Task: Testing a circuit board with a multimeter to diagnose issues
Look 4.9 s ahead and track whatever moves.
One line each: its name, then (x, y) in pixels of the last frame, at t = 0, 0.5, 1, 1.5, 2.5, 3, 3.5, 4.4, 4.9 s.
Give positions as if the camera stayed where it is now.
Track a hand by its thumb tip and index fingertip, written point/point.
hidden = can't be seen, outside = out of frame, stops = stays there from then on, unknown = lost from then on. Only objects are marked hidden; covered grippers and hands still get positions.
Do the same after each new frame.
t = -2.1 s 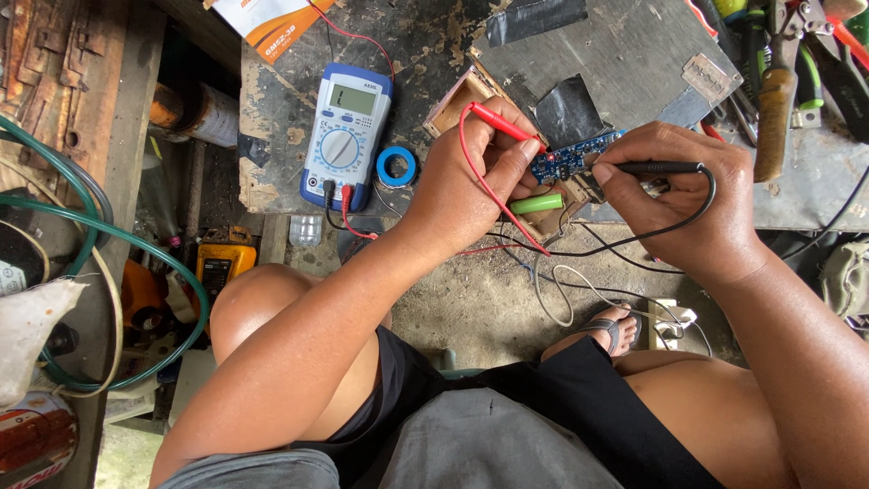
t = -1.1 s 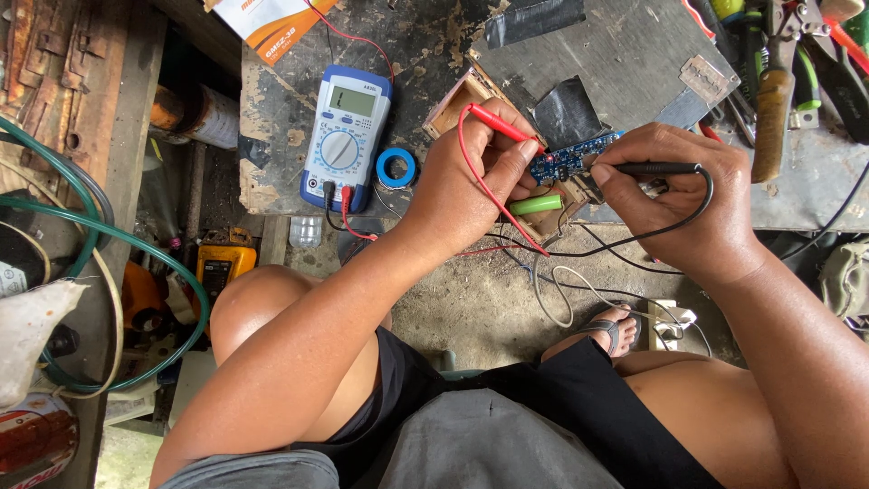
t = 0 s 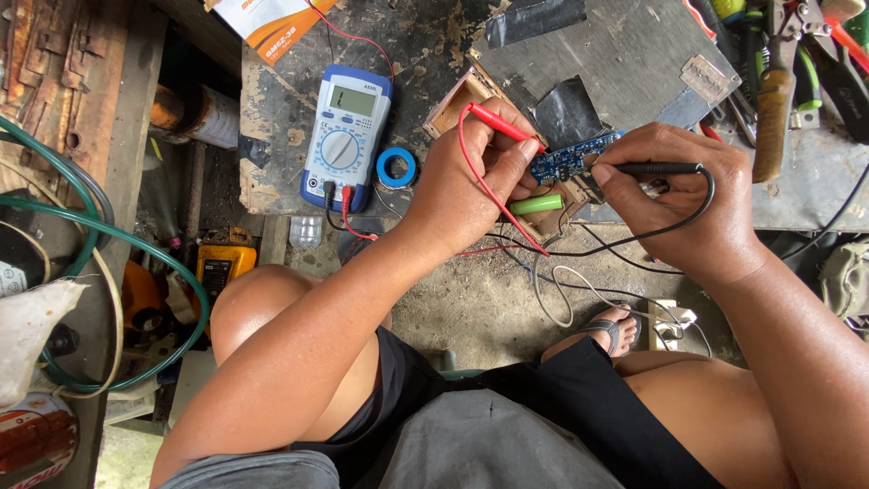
red multimeter probe: (505, 128) (506, 128) (506, 127) (505, 127) (484, 144) (501, 286) (502, 257) (547, 299) (547, 299)
black multimeter probe: (648, 168) (648, 168) (647, 168) (649, 168) (650, 165) (654, 163) (661, 212) (598, 276) (583, 273)
left hand: (537, 145)/(529, 146) (538, 146)/(529, 147) (537, 145)/(529, 146) (537, 146)/(530, 145) (516, 148)/(507, 162) (509, 263)/(536, 254) (528, 245)/(516, 228) (495, 286)/(515, 262) (582, 261)/(541, 230)
right hand: (599, 161)/(601, 168) (600, 160)/(600, 168) (598, 160)/(602, 169) (598, 160)/(602, 168) (602, 160)/(604, 167) (608, 158)/(608, 161) (613, 193)/(615, 186) (629, 276)/(619, 264) (604, 280)/(593, 270)

